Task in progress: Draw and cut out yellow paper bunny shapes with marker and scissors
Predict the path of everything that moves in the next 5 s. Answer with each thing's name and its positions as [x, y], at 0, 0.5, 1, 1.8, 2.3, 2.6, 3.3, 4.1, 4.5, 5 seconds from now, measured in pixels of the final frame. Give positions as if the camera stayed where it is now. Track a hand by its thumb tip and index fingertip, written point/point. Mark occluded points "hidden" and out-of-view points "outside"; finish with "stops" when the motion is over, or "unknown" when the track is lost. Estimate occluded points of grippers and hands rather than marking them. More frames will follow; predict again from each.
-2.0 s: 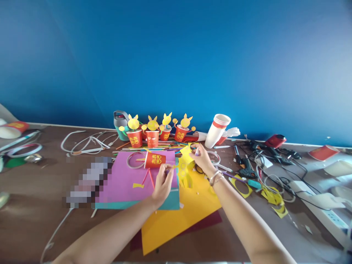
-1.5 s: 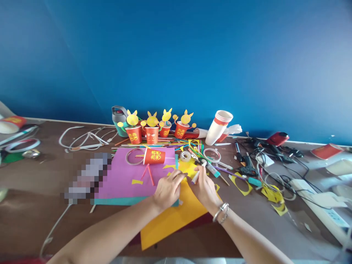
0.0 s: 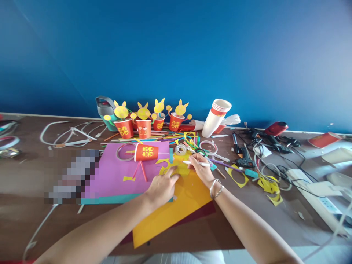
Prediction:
right hand: [190, 157]/[191, 163] [185, 162]/[190, 166] [184, 163]/[189, 167] [185, 161]/[190, 166] [191, 156]/[194, 161] [190, 156]/[193, 162] [184, 163]/[189, 167] [183, 163]/[188, 168] [187, 159]/[186, 161] [189, 160]/[189, 165]

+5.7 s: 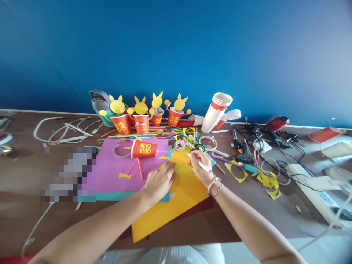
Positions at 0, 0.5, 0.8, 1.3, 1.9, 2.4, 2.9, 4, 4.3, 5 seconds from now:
white marker with purple end: [201, 164] [200, 165] [206, 163] [202, 158] [198, 160] [194, 161] stops
yellow paper scrap with cutouts: [181, 164] [182, 164] [183, 162] [189, 171] [187, 173] stops
left hand: [172, 173]/[175, 165] [174, 175]/[173, 166] [173, 163]/[169, 164] [166, 163]/[171, 158] [169, 181]/[182, 173] [171, 184]/[181, 175] [169, 181]/[178, 177] stops
right hand: [190, 154]/[190, 157] [190, 156]/[189, 158] [197, 153]/[197, 151] [193, 154]/[191, 149] [192, 153]/[187, 155] [187, 157]/[190, 161] [184, 159]/[189, 163] [183, 159]/[187, 164] [183, 159]/[188, 163] [186, 158]/[190, 163]

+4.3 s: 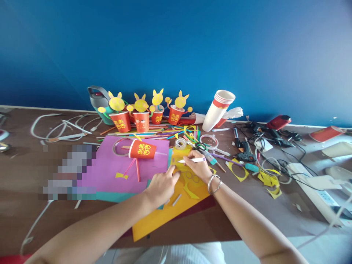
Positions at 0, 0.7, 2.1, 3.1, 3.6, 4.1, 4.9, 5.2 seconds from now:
white marker with purple end: [192, 161] [194, 161] [193, 161] [200, 157] [198, 160] stops
right hand: [184, 157]/[189, 162] [186, 157]/[191, 161] [187, 159]/[192, 163] [191, 152]/[194, 157] [191, 156]/[195, 161] stops

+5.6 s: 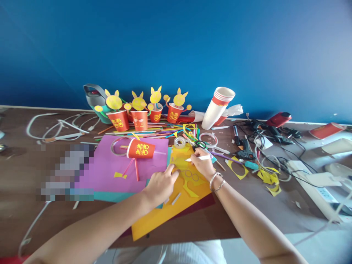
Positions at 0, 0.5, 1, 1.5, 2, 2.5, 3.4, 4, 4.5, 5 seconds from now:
white marker with purple end: [199, 158] [198, 159] [197, 159] [200, 156] [202, 156] [191, 170] [192, 162] [191, 165] [199, 149] [166, 140]
scissors with dark handles: [202, 147] [202, 147] [202, 147] [202, 147] [202, 147] [202, 147] [202, 147] [202, 147] [196, 146] [192, 145]
left hand: [168, 178]/[178, 173] [168, 178]/[178, 173] [169, 178]/[178, 173] [168, 179]/[179, 172] [168, 177]/[176, 170] [164, 161]/[171, 153] [172, 168]/[176, 159] [180, 171]/[178, 171] [174, 163]/[170, 160] [181, 180]/[186, 178]
right hand: [193, 156]/[195, 160] [192, 157]/[196, 161] [191, 157]/[194, 161] [193, 150]/[196, 157] [195, 150]/[199, 157] [180, 168]/[185, 169] [185, 162]/[186, 163] [182, 167]/[183, 169] [192, 149]/[191, 149] [197, 149]/[194, 144]

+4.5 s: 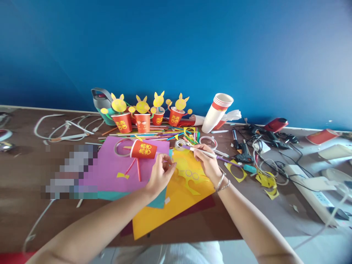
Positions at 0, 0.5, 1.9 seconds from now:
white marker with purple end: [200, 151] [168, 143] [168, 143]
left hand: [175, 165]/[172, 161] [182, 181]/[187, 180] [179, 163]/[172, 146]

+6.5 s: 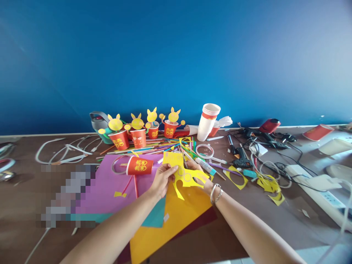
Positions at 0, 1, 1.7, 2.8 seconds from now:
scissors with dark handles: [188, 158] [187, 158] [187, 161] [190, 165]
right hand: [188, 178]/[179, 166] [188, 180]/[184, 172] [183, 171]/[186, 173] [187, 171]/[187, 174]

